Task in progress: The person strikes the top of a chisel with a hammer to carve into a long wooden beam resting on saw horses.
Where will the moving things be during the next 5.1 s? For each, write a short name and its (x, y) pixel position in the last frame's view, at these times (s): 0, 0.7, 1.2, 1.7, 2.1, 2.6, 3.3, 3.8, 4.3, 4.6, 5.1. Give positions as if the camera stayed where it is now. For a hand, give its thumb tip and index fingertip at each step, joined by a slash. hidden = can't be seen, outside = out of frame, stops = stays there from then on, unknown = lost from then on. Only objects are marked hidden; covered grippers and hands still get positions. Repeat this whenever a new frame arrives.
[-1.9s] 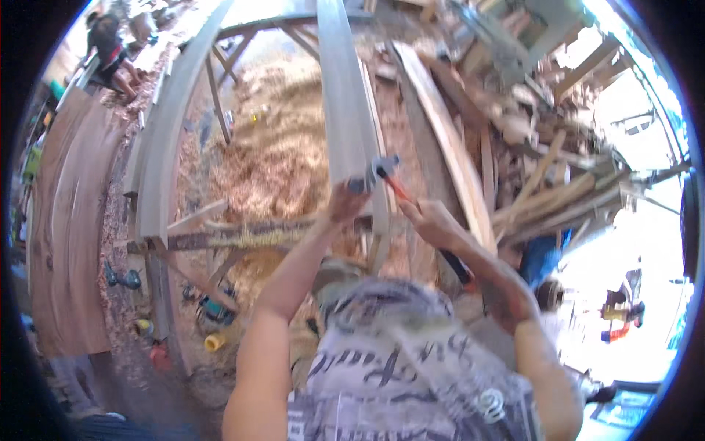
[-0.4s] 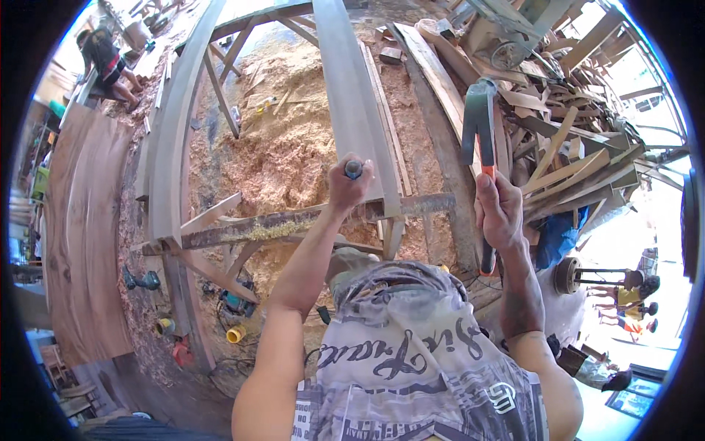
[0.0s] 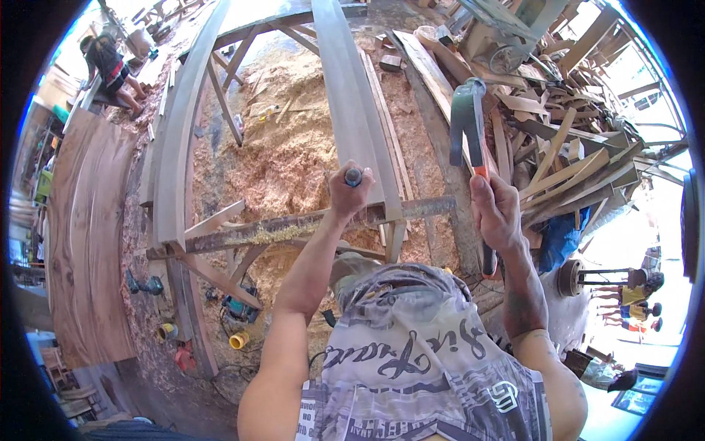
claw hammer with orange and black handle: (480, 169) (409, 208) (404, 199) (404, 196) (404, 153) (396, 193) (446, 211) (432, 210) (439, 182) (377, 212) (408, 200)
blue-handled chisel: (352, 180) (355, 184) (356, 187) (348, 183) (352, 181) (349, 181) (343, 179) (342, 179) (336, 187) (340, 190) (348, 194)
left hand: (368, 171)/(363, 181) (388, 179)/(382, 182) (378, 180)/(373, 179) (370, 174)/(364, 177) (369, 180)/(362, 173) (375, 182)/(367, 174) (353, 156)/(349, 170) (357, 165)/(353, 177) (352, 175)/(348, 182) (337, 186)/(331, 185) (374, 180)/(369, 178)
right hand: (477, 179)/(474, 199) (415, 208)/(424, 210) (412, 204)/(418, 206) (415, 186)/(414, 189) (406, 167)/(402, 169) (393, 189)/(402, 198) (443, 214)/(445, 233) (431, 213)/(438, 233) (440, 199)/(443, 213) (380, 225)/(393, 222) (412, 204)/(420, 209)

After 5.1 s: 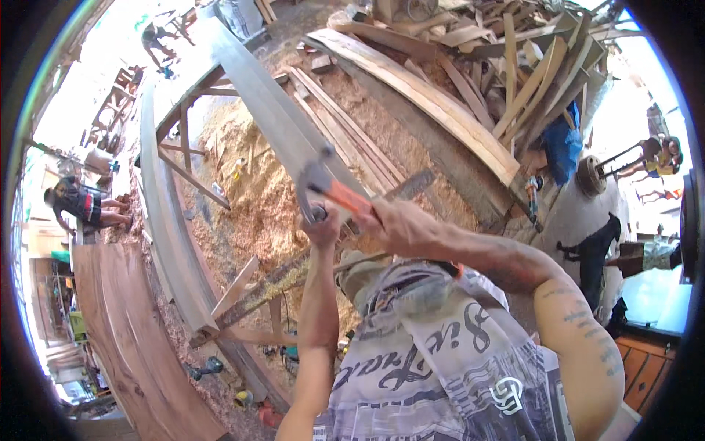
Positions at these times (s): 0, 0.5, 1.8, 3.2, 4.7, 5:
claw hammer with orange and black handle: (359, 205) (355, 189) (357, 208) (416, 187) (494, 192) (434, 197)
blue-handled chisel: (318, 216) (318, 208) hidden (321, 204) (384, 188) (383, 186)
left hand: (335, 191)/(330, 191) (329, 196)/(323, 198) (320, 201)/(315, 198) (318, 181)/(317, 188) (393, 172)/(385, 181) (387, 169)/(382, 178)
right hand: (362, 209)/(378, 206) (356, 199)/(373, 198) (361, 219)/(381, 214) (415, 197)/(428, 206) (492, 202)/(491, 211) (445, 205)/(450, 202)

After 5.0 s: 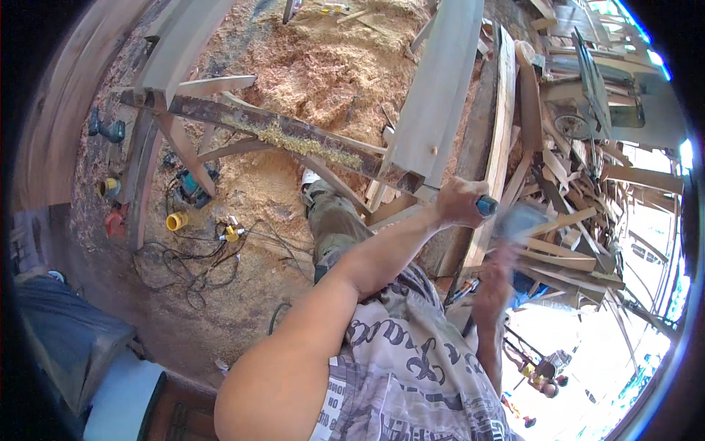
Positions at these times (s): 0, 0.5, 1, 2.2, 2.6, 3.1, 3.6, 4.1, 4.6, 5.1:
claw hammer with orange and black handle: (498, 262) (489, 244) (494, 237) (510, 241) (505, 275) (502, 279) (561, 311) (602, 333) (607, 334) (605, 314)
blue-handled chisel: (471, 203) (465, 193) (466, 184) (467, 181) (476, 202) (469, 211) (466, 203) (470, 203) (469, 202) (464, 193)
left hand: (489, 201)/(479, 199) (489, 189)/(476, 188) (488, 191)/(474, 190) (490, 170)/(478, 170) (493, 193)/(486, 193) (488, 209)/(479, 209) (485, 204)/(475, 202) (487, 201)/(477, 201) (484, 201)/(477, 198) (480, 193)/(471, 190)
right hand: (501, 278)/(499, 277) (492, 259)/(493, 257) (494, 247)/(493, 247) (505, 242)/(494, 254) (504, 278)/(491, 294) (503, 281)/(490, 295) (565, 318)/(540, 312) (612, 331)/(590, 322) (596, 335)/(582, 317) (597, 315)/(571, 305)

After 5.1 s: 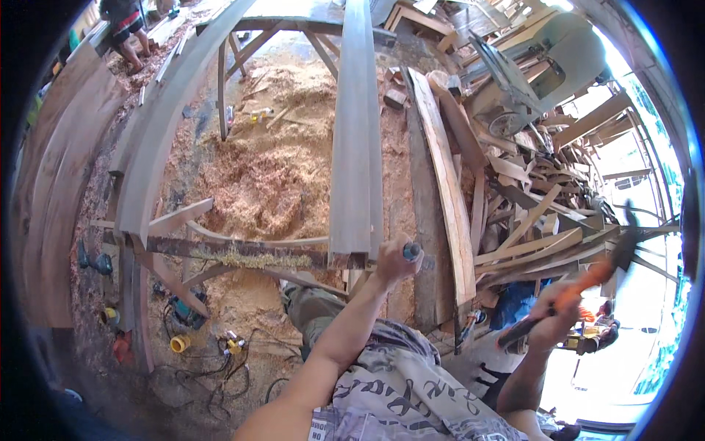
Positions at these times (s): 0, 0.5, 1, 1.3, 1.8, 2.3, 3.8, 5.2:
claw hammer with orange and black handle: (573, 292) (548, 283) (467, 308) (464, 344) (474, 353) (490, 328) (468, 260) (470, 295)
blue-handled chisel: (405, 254) (405, 253) (388, 250) (385, 227) (386, 242) (395, 243) (394, 228) (384, 224)
left hand: (420, 247)/(410, 248) (419, 246)/(410, 247) (401, 251)/(395, 250) (399, 224)/(391, 226) (405, 238)/(397, 242) (413, 241)/(407, 245) (405, 230)/(397, 234) (398, 209)/(393, 216)
right hand: (562, 299)/(534, 304) (517, 294)/(503, 295) (467, 304)/(461, 317) (466, 342)/(451, 357) (479, 353)/(459, 365) (496, 328)/(477, 338) (460, 265)/(459, 267) (466, 292)/(454, 306)

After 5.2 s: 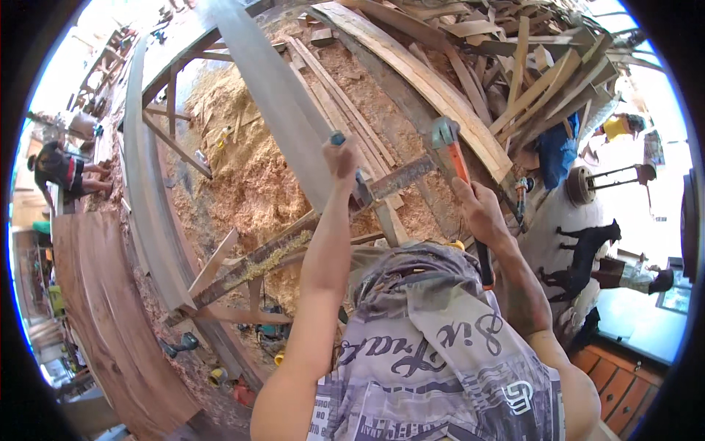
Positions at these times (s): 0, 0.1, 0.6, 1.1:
claw hammer with orange and black handle: (465, 182) (477, 184) (448, 151) (378, 161)
blue-handled chisel: (346, 161) (341, 169) (345, 176) (344, 167)
left hand: (350, 139)/(349, 148) (348, 148)/(346, 159) (358, 163)/(355, 172) (359, 160)/(359, 161)
right hand: (456, 181)/(456, 202) (470, 184)/(467, 204) (450, 170)/(452, 181) (377, 173)/(389, 173)

